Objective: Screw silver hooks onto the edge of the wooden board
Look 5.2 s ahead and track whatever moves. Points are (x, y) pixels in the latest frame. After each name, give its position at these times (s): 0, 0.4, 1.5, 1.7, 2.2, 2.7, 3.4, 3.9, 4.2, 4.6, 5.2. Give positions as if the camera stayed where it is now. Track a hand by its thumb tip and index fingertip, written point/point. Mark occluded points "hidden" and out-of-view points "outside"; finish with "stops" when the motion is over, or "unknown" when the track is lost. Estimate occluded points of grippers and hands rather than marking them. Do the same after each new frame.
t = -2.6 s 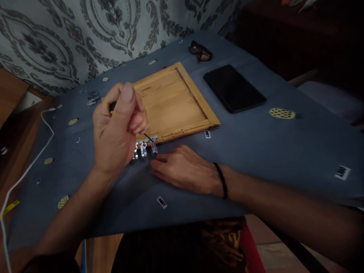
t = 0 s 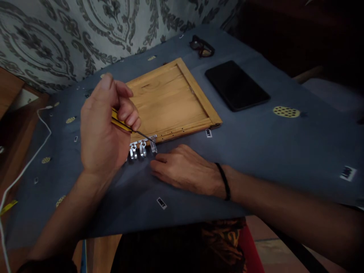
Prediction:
yellow and black screwdriver: (129, 128) (129, 128) (145, 128) (141, 132) (117, 125) (125, 129) (127, 130) (131, 130) (132, 130) (136, 131) (117, 117)

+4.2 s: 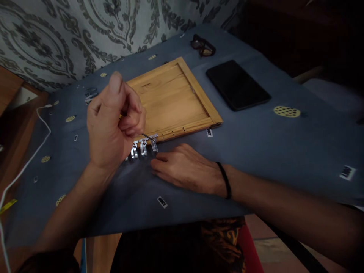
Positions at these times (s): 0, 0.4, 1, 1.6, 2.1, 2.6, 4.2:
yellow and black screwdriver: (134, 128) (139, 129) (120, 115) (128, 126) (130, 127) hidden (135, 128)
left hand: (130, 51)/(134, 116) (140, 50)/(144, 118) (117, 43)/(129, 97) (131, 76)/(131, 110) (137, 79)/(136, 114) unknown

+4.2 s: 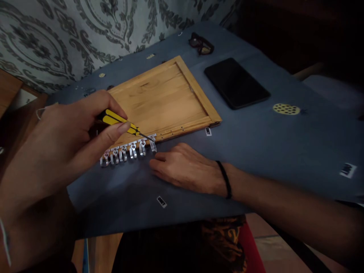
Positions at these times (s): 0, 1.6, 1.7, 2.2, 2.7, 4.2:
yellow and black screwdriver: (132, 128) (75, 131) (59, 144) hidden hidden (163, 106)
right hand: (156, 170)/(155, 168) (152, 158)/(169, 164) (167, 149)/(182, 161) unknown

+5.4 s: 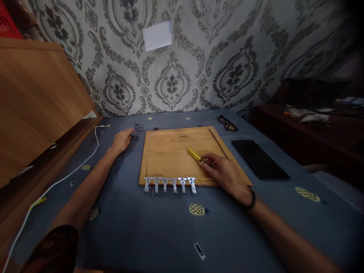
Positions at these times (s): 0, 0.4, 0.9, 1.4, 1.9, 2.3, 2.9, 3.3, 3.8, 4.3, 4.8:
silver metal hook: (135, 136) (134, 138) (129, 137) (180, 162) (209, 184) (215, 190) (210, 183) (208, 183) (208, 185) (208, 183) (208, 181)
left hand: (135, 138)/(134, 132) (133, 139)/(131, 135) (127, 135)/(129, 136) (171, 157)/(168, 155) (197, 174)/(197, 171) (199, 173)/(202, 170) (200, 197)/(198, 181) (204, 200)/(199, 184) (204, 194)/(198, 183) (202, 194)/(198, 183) (201, 190)/(201, 183)
right hand: (200, 162)/(199, 160) (200, 162)/(199, 161) (200, 162)/(199, 160) (199, 167)/(195, 156) (210, 189)/(204, 186) (209, 197)/(207, 202) (204, 190)/(205, 199) (205, 190)/(205, 198) (205, 190)/(205, 197) (217, 191)/(209, 189) (218, 193)/(206, 185)

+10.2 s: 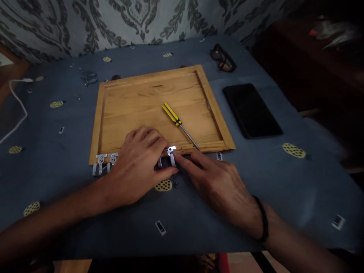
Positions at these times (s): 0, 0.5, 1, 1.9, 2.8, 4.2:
left hand: (173, 165)/(169, 151) (172, 165)/(167, 151) (173, 165)/(166, 153) (144, 143)/(145, 137) unknown

